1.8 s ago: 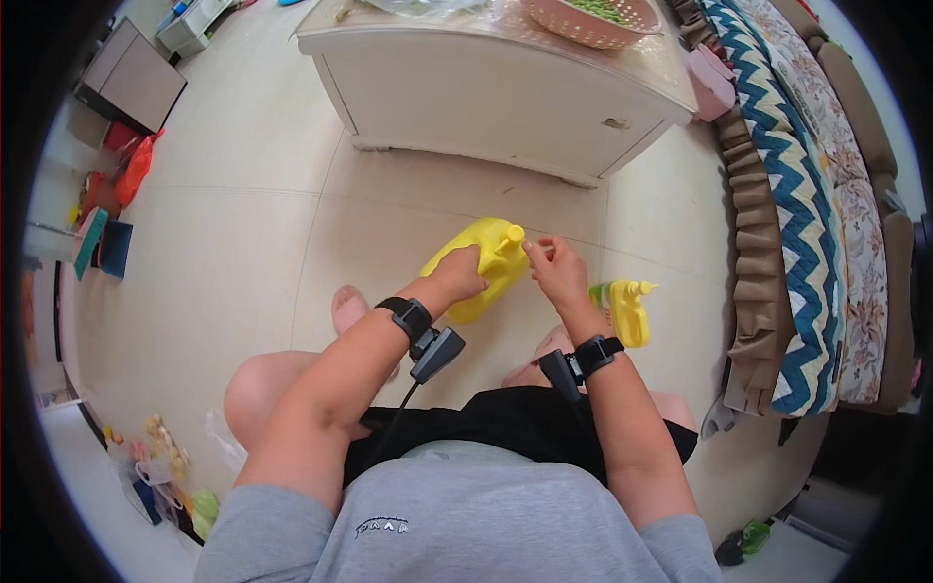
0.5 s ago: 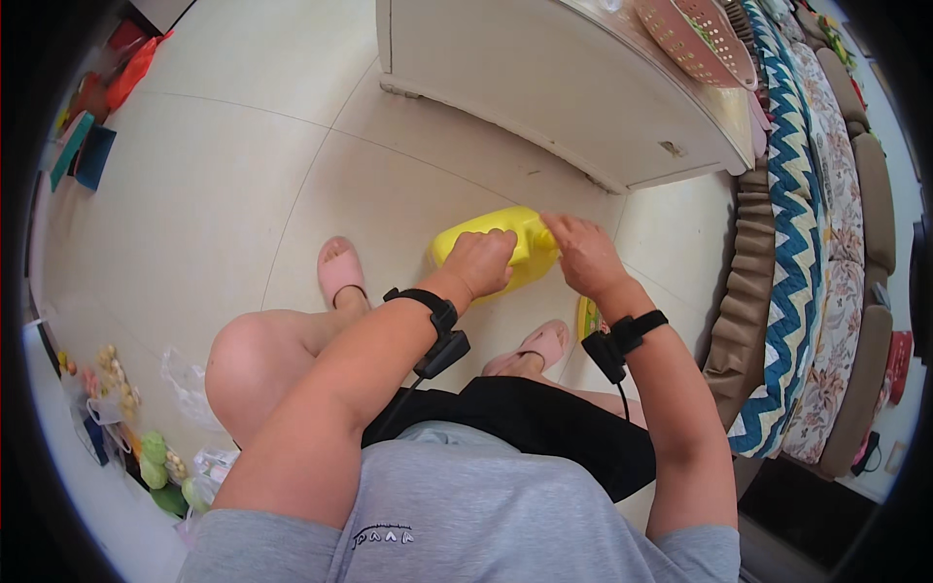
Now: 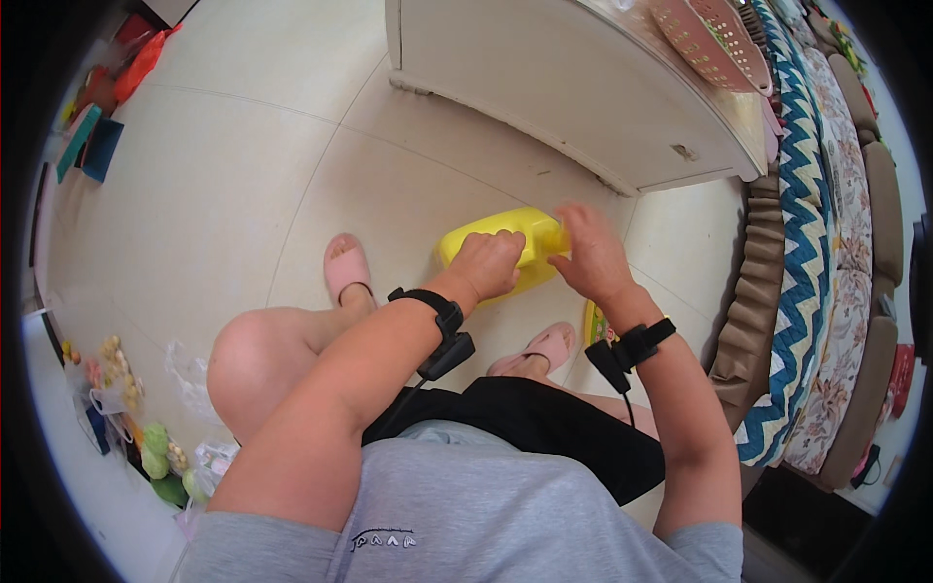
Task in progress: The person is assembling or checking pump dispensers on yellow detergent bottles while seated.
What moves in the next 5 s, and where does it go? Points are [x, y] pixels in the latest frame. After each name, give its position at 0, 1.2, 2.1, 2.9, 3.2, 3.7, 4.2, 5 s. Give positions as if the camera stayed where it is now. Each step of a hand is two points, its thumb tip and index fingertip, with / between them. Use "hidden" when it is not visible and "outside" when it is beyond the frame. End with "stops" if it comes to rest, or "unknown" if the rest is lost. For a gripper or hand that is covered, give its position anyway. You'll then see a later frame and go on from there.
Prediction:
large plain yellow jug with pump: [500, 254] [519, 256] [643, 511] stops
yellow detergent bottle with green label: [595, 324] [595, 324] [658, 343] [590, 396] [571, 432] [578, 417] [575, 394] [585, 307]
yellow pump dispenser with white tube: [653, 314] [653, 314] [763, 344] [643, 449] [669, 503] [624, 496] [653, 456] [782, 318]
left hand: [513, 271]/[509, 250] [497, 263]/[495, 244] [645, 361]/[662, 282] [633, 525]/[674, 465] outside/[701, 523] [607, 582]/[636, 540] [619, 568]/[668, 498] [541, 332]/[575, 312]
right hand: [551, 251]/[557, 238] [647, 334]/[662, 330] [737, 426]/[747, 402] [656, 499]/[687, 474] [666, 531]/[695, 500] [658, 529]/[691, 501] [674, 506]/[696, 473] [770, 453]/[781, 382]

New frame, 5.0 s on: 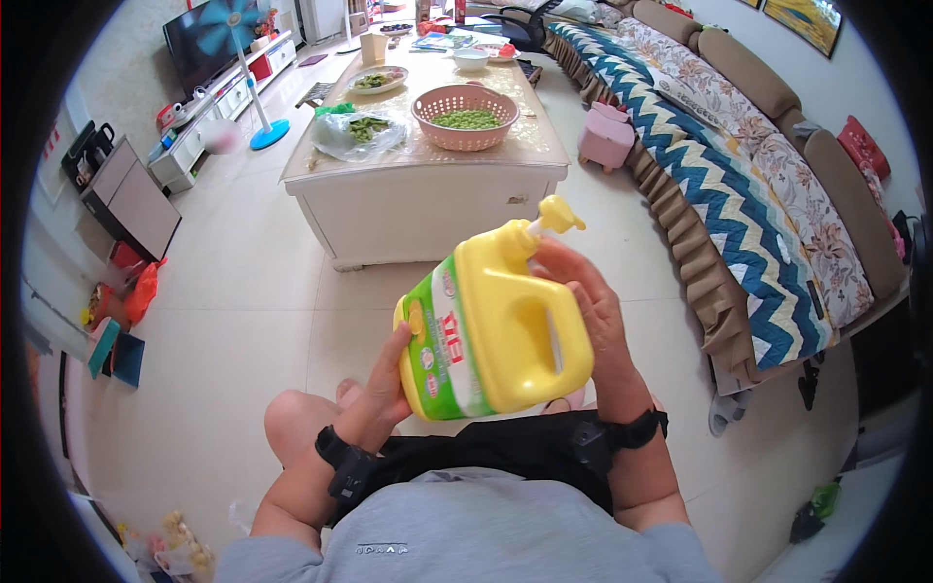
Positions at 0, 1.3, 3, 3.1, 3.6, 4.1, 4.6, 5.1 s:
yellow detergent bottle with green label: [487, 329] [559, 286] [505, 258] [505, 258] [472, 277] [456, 319] [475, 400] [465, 379]
yellow pump dispenser with white tube: [545, 222] [668, 283] [647, 220] [645, 221] [606, 229] hidden hidden hidden
left hand: [401, 320]/[440, 316] [481, 354]/[448, 281] [426, 291]/[442, 271] [427, 293]/[445, 274] [431, 328]/[383, 280] [407, 357]/[332, 295] [381, 390]/[347, 365] [370, 379]/[335, 357]
right hand: [569, 279]/[546, 245] [649, 279]/[628, 265] [629, 184]/[610, 226] [627, 186]/[609, 227] [574, 231]/[569, 239] [570, 236]/[557, 238] [570, 378]/[558, 388] [546, 359]/[549, 334]

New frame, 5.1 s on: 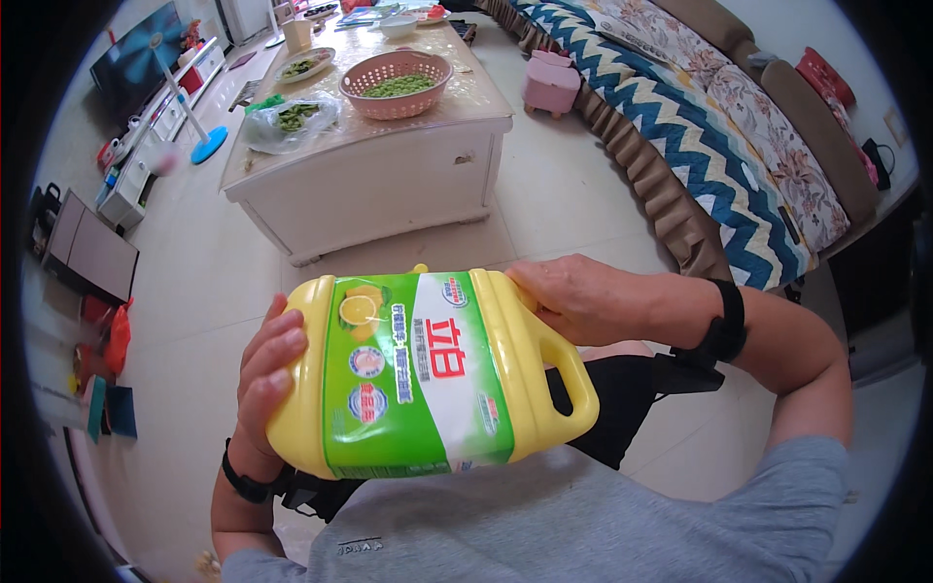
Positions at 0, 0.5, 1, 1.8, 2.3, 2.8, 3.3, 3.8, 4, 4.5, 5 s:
yellow detergent bottle with green label: [426, 373] [339, 255] [358, 253] [372, 264] [392, 272] [428, 272] [469, 263] [466, 249] stops
yellow pump dispenser with white tube: hidden [484, 173] [508, 184] [507, 190] [557, 147] [533, 189] [543, 231] [515, 266] [499, 273] [496, 277] [483, 297]
left hand: [333, 386]/[286, 375] [309, 290]/[331, 268] [335, 312]/[332, 280] [355, 312]/[360, 286] [370, 311]/[394, 289] [410, 293]/[442, 282] [462, 290]/[493, 289] [463, 323]/[460, 325] [425, 291]/[425, 267] [428, 273]/[418, 274] [459, 343]/[455, 326]
right hand: [516, 327]/[516, 300] [513, 249]/[513, 187] [503, 213]/[506, 179] [515, 209]/[522, 161] [559, 165]/[570, 117] [519, 207]/[523, 165] [536, 230]/[527, 233] [500, 267]/[497, 269] [483, 272]/[485, 275] [483, 269]/[483, 271] [475, 302]/[477, 289]

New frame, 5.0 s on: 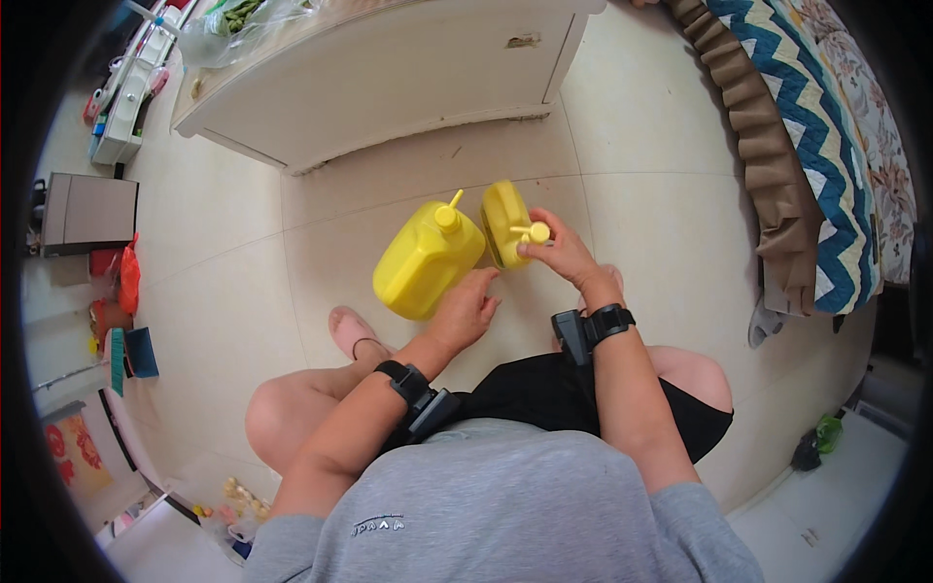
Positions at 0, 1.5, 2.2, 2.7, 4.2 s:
large plain yellow jug with pump: [427, 262] [427, 262] [427, 262] [425, 260] [456, 255]
yellow detergent bottle with green label: [504, 223] [504, 223] [499, 229] [486, 183] [513, 181]
yellow pump dispenser with white tube: [535, 235] [605, 223] [528, 227] [535, 190] [626, 190]
left hand: [496, 297]/[494, 272] [457, 271]/[457, 253] [412, 258]/[415, 245] [461, 228]/[455, 203] [509, 188]/[507, 166]
right hand: [524, 242]/[528, 220] [617, 191]/[591, 208] [510, 207]/[511, 213] [518, 164]/[513, 161] [617, 149]/[608, 134]

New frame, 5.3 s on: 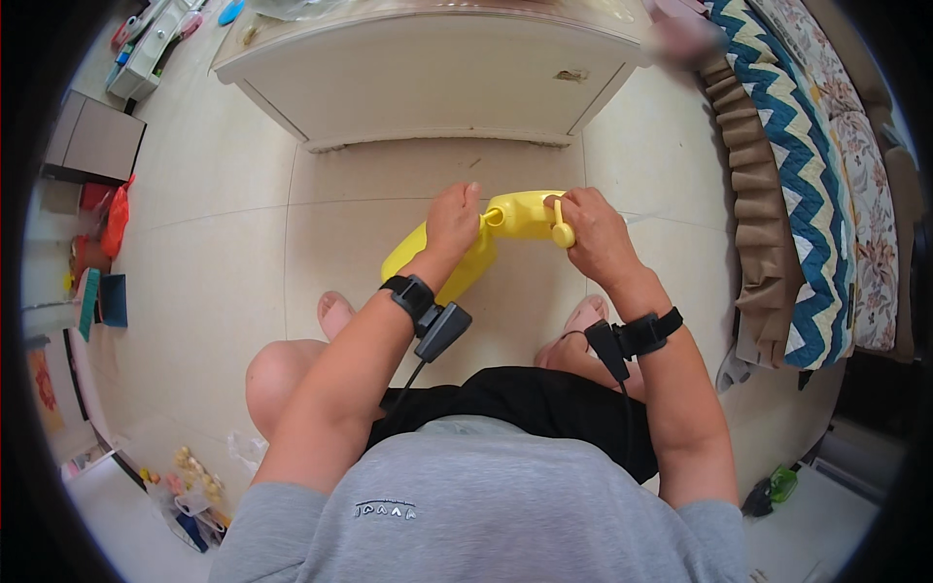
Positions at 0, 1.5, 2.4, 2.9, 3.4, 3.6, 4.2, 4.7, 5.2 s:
yellow pump dispenser with white tube: [563, 232] [550, 231] [543, 230] [544, 228] [546, 229] [545, 231] [550, 230] [552, 233] [565, 232]
left hand: [476, 186]/[469, 199] [464, 193]/[451, 197] [464, 194]/[451, 189] [462, 193]/[449, 189] [464, 192]/[450, 190] [465, 198]/[453, 193] stops

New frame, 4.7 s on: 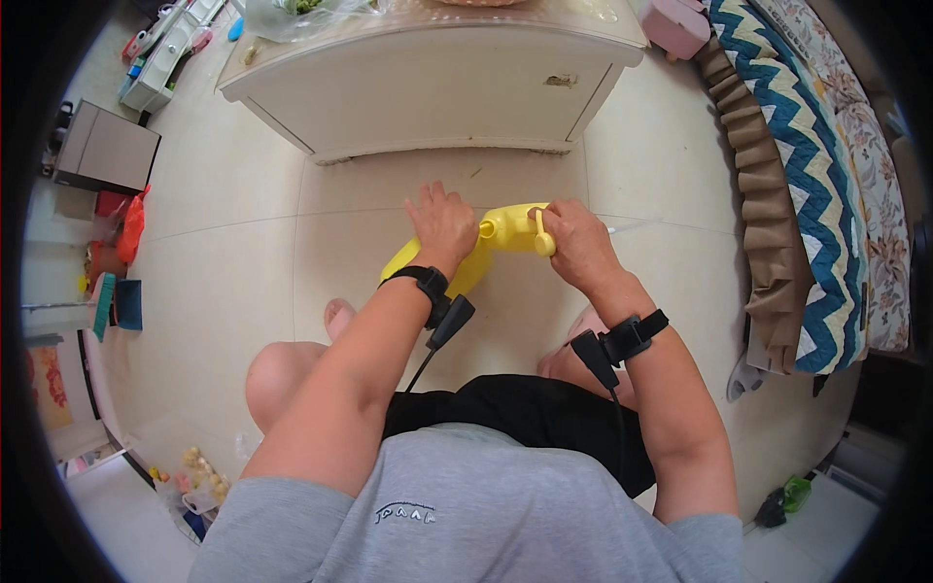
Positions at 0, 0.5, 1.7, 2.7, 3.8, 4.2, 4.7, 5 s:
yellow pump dispenser with white tube: [545, 240] [559, 240] [571, 239] [552, 243] [542, 240] stops

